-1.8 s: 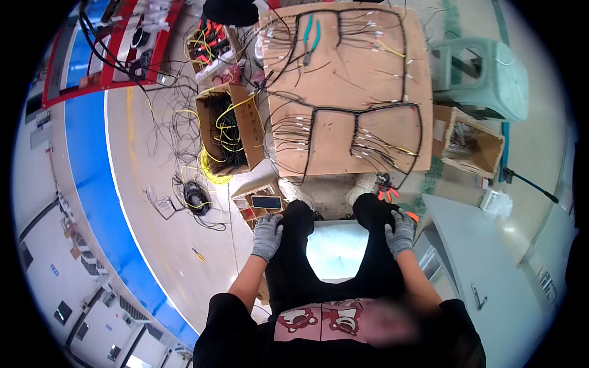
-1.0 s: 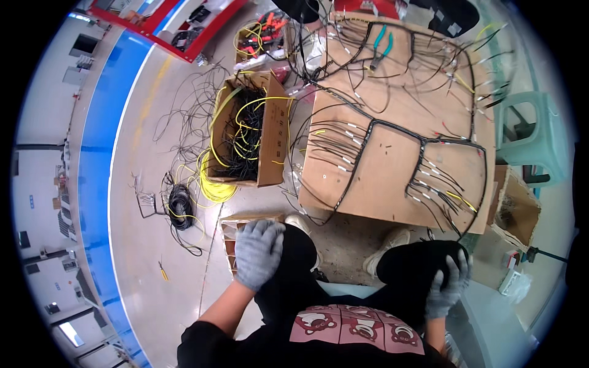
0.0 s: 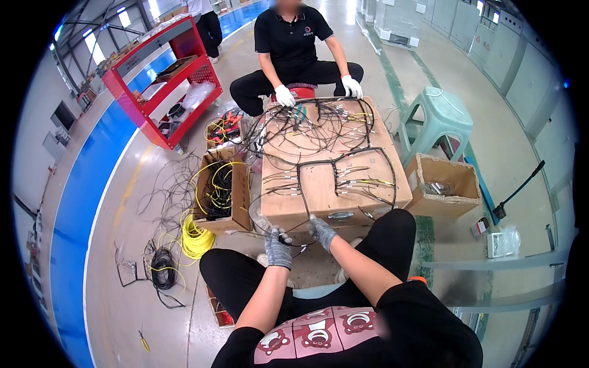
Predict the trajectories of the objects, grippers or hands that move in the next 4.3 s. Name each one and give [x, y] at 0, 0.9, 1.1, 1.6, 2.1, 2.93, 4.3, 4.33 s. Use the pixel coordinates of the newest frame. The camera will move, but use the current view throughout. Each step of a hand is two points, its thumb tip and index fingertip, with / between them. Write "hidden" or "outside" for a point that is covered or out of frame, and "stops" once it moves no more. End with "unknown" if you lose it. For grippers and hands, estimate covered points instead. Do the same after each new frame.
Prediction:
black wire harness with white labels: [333, 162] [323, 170] [333, 168] stops
left hand: [273, 227]/[275, 227] [257, 244]/[253, 243] [274, 230]/[264, 222] [294, 209]/[292, 199] [312, 211]/[310, 200] [316, 212]/[313, 202] stops
right hand: [309, 217]/[308, 220] [326, 213]/[326, 211] [370, 180]/[369, 179] [398, 203]/[404, 201] [399, 205]/[403, 202] [405, 196]/[409, 191] [407, 197]/[404, 193] [406, 197]/[404, 193]

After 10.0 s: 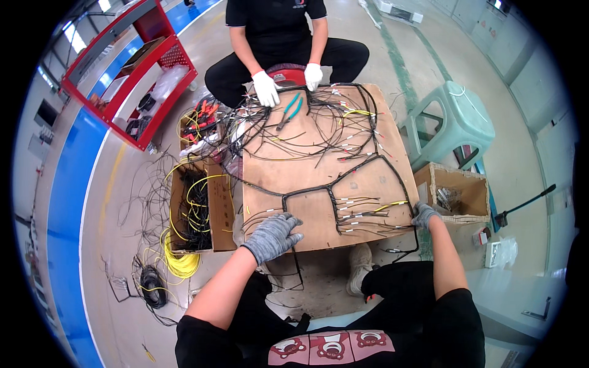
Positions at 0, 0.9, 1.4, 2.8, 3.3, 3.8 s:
left hand: [299, 235]/[297, 222] [300, 236]/[298, 222] [300, 236]/[298, 222] [292, 117]/[303, 108] [296, 114]/[303, 108] [297, 119]/[303, 109]
right hand: [412, 223]/[416, 213] [411, 223]/[414, 214] [411, 223]/[415, 214] [363, 208]/[361, 192] [361, 208]/[360, 193] [361, 213]/[358, 200]

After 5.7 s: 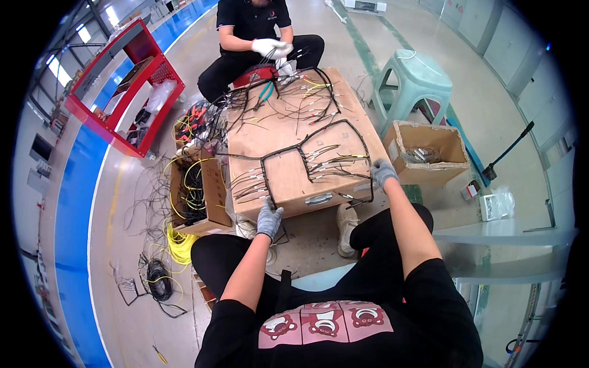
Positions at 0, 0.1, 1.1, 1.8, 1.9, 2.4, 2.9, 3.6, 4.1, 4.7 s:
right hand: [374, 170]/[376, 169] [373, 161]/[375, 160] [349, 106]/[345, 104] [375, 179]/[381, 171] [374, 179]/[379, 173] [373, 188]/[373, 186] [375, 185]/[378, 182] [391, 173]/[390, 168] stops

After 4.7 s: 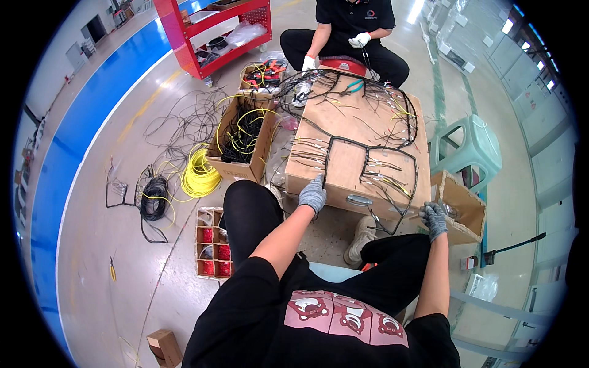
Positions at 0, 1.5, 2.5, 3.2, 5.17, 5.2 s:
orange-handled wire strippers: hidden hidden [367, 261] [365, 260] [400, 207] [401, 207]
left hand: [323, 189]/[319, 176] [315, 188]/[313, 176] [322, 226]/[327, 219] [326, 239]/[330, 233] [421, 300]/[447, 289] [434, 305]/[454, 296]
right hand: [427, 206]/[426, 203] [412, 215]/[412, 213] [374, 311]/[373, 310] [358, 270]/[368, 272] [392, 209]/[395, 211] [392, 209]/[394, 211]

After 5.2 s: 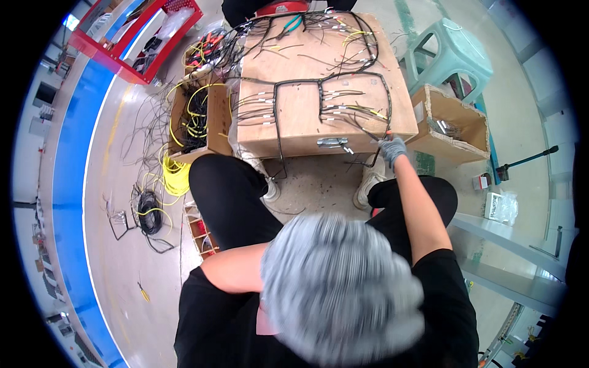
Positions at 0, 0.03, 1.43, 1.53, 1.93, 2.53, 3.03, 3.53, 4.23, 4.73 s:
orange-handled wire strippers: [387, 137] [388, 137] [423, 129] [424, 129] [418, 127] [413, 123] [427, 108] [401, 86] [402, 91] [402, 91]
left hand: [364, 308]/[405, 299] [375, 326]/[411, 316] [395, 110]/[398, 112] [388, 106]/[390, 108] [389, 93]/[390, 91] [380, 83]/[382, 86] [374, 110]/[377, 97] [302, 136]/[308, 129] [303, 129]/[308, 126] [293, 137]/[292, 134]
right hand: [379, 141]/[383, 143] [378, 141]/[382, 143] [416, 133]/[418, 131] [416, 135]/[418, 133] [413, 137]/[413, 132] [407, 137]/[408, 136] [421, 116]/[429, 117] [396, 92]/[408, 84] [443, 53]/[451, 47] [439, 32]/[447, 25]

